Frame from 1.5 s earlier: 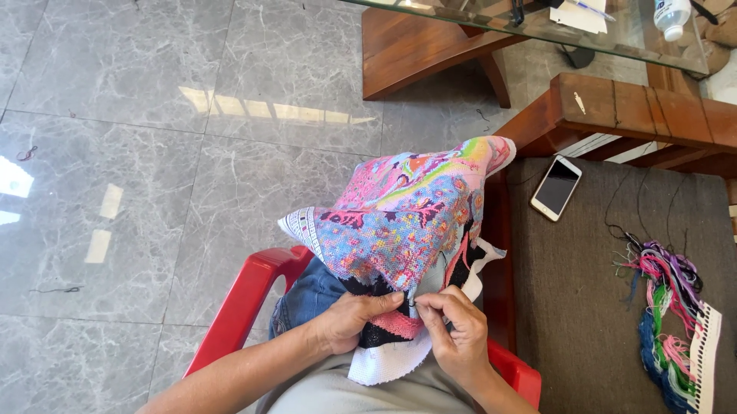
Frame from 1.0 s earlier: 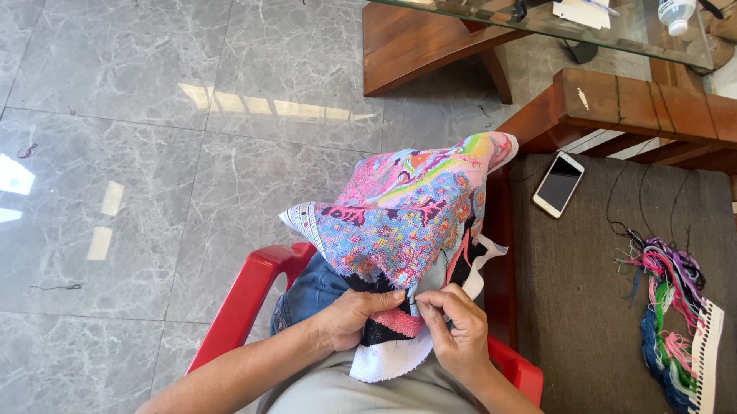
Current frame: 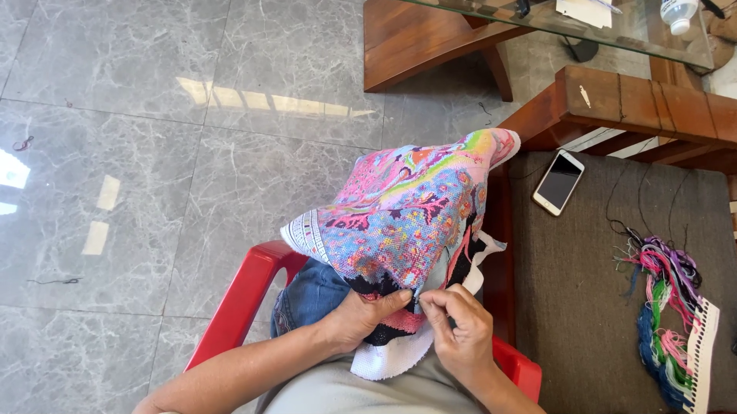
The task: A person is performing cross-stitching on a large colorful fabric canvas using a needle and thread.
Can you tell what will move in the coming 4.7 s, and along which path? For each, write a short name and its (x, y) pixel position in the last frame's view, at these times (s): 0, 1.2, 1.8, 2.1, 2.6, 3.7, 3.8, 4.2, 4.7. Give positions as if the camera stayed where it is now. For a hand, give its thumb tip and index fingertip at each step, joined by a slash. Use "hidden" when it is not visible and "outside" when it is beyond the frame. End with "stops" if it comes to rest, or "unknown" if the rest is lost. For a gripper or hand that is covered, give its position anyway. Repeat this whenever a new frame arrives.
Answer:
needle with black thread: (417, 298) (414, 299) (399, 280) (413, 273) (392, 281) (542, 154) (564, 137) (628, 83) (430, 290)
left hand: (411, 292)/(412, 269) (417, 316)/(418, 292) (405, 304)/(407, 275) (401, 305)/(403, 276) (407, 306)/(409, 283) (405, 292)/(409, 249) (407, 290)/(408, 250) (408, 292)/(411, 249) (402, 291)/(410, 261)
right hand: (424, 302)/(421, 301) (417, 306)/(420, 290) (405, 278)/(406, 282) (422, 269)/(419, 272) (409, 285)/(399, 292) (545, 158)/(555, 158) (567, 141)/(580, 144) (643, 73)/(648, 84) (446, 293)/(433, 288)

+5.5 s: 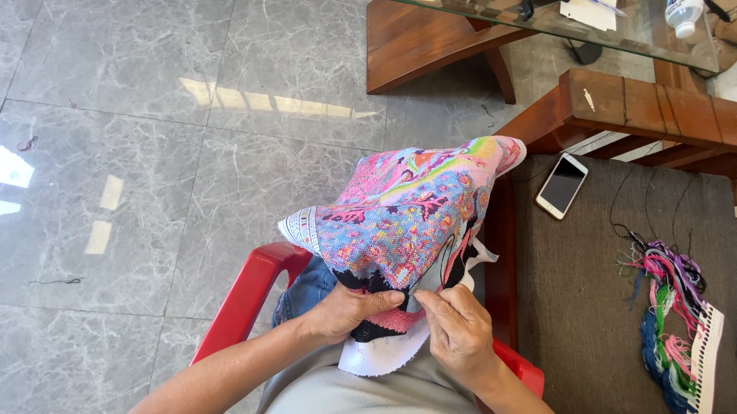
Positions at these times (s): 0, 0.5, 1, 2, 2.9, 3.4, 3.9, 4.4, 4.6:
needle with black thread: (413, 294) (411, 294) (413, 297) (414, 304) (696, 316) (409, 312) (420, 299) stops
left hand: (403, 296)/(411, 263) (401, 292)/(407, 266) (404, 295)/(408, 275) (410, 314)/(415, 291) (408, 313)/(407, 305) (404, 317)/(408, 301) (407, 302)/(412, 278) stops
right hand: (426, 299)/(420, 290) (421, 296)/(418, 291) (421, 302)/(420, 295) (417, 308)/(422, 294) outside (429, 311)/(414, 311) (428, 306)/(428, 294) stops

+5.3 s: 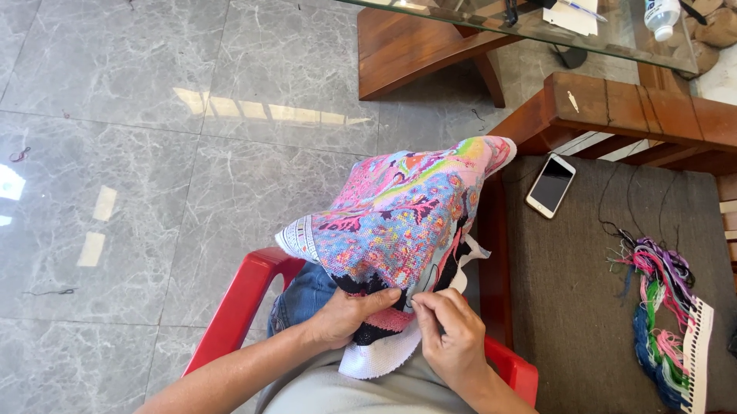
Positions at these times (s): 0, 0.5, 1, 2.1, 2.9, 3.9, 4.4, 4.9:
needle with black thread: (410, 299) (404, 301) (412, 302) (420, 228) (451, 264) (410, 290) stops
left hand: (399, 292)/(399, 278) (398, 294)/(401, 294) (402, 300)/(401, 284) (400, 308)/(406, 281) (398, 295)/(406, 265) stops
right hand: (418, 303)/(417, 299) (412, 303)/(410, 304) (420, 304)/(422, 309) (424, 237)/(423, 247) (462, 269)/(460, 265) (421, 296)/(416, 287) (416, 294)/(412, 290) (414, 298)/(414, 290)

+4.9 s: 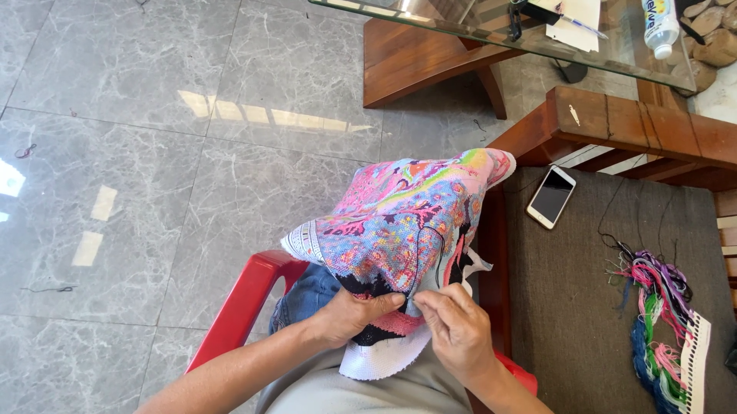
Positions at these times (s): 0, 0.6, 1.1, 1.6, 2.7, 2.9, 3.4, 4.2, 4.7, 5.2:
needle with black thread: (411, 299) (410, 302) (409, 304) (422, 303) (479, 344) (486, 350) (402, 315) (419, 306) (416, 304) (412, 304)
left hand: (403, 295)/(409, 272) (403, 299)/(408, 273) (405, 303)/(409, 289) (412, 312)/(415, 282) (410, 320)/(413, 305) (405, 318)/(407, 297) (410, 322)/(415, 301) (408, 323)/(404, 311) (405, 299)/(405, 276) (405, 302)/(408, 300)
right hand: (418, 303)/(418, 295) (414, 304)/(415, 304) (415, 304)/(416, 305) (432, 305)/(433, 310) unknown

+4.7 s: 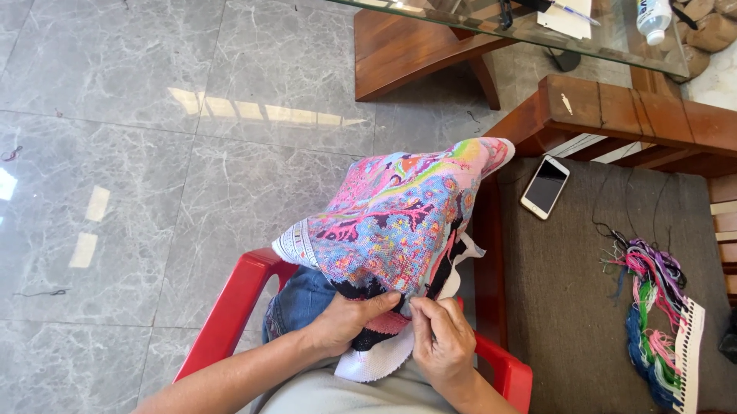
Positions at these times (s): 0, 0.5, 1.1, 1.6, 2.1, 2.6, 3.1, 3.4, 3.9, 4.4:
left hand: (398, 296)/(398, 273) (398, 299)/(401, 296) (399, 299)/(402, 289) (399, 298)/(399, 290) (400, 299)/(402, 285) (400, 299)/(402, 285) (399, 299)/(399, 289) (407, 316)/(406, 292) (405, 317)/(403, 296) (409, 320)/(404, 303)
right hand: (415, 306)/(415, 300) (415, 307)/(413, 302) (414, 306)/(413, 302) (409, 305)/(413, 312) (409, 306)/(414, 310) (419, 306)/(418, 306) (416, 303)/(411, 307) (421, 306)/(418, 311) (419, 303)/(420, 304) (402, 298)/(405, 300)

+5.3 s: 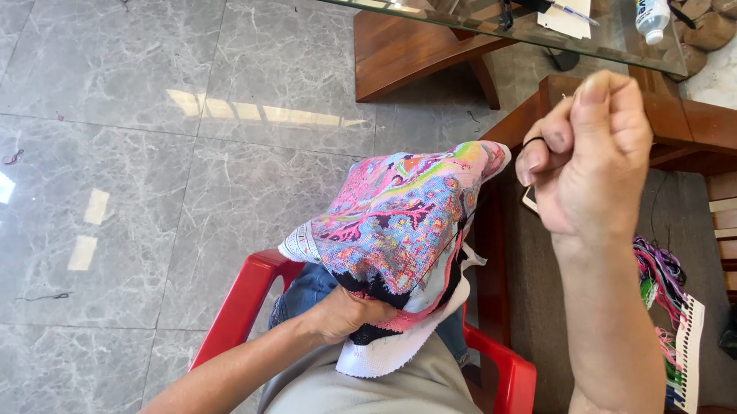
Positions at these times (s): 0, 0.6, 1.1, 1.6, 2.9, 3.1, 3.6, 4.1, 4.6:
needle with black thread: (576, 92) (418, 298) (411, 298) (412, 299) (414, 304) (411, 306) (439, 358) (486, 366) (418, 303)
left hand: (398, 317)/(399, 300) (404, 301)/(409, 271) (403, 301)/(407, 277) (405, 301)/(408, 274) (411, 312)/(411, 283) (414, 317)/(415, 293) (407, 311)/(410, 286) (407, 306)/(412, 277) (407, 308)/(411, 285)
right hand: (584, 84)/(578, 102) (431, 301)/(424, 296) (423, 304)/(418, 293) (423, 304)/(420, 293) (424, 303)/(423, 307) (416, 311)/(419, 298) (443, 393)/(457, 398) (466, 360)/(455, 354) (426, 310)/(425, 300)

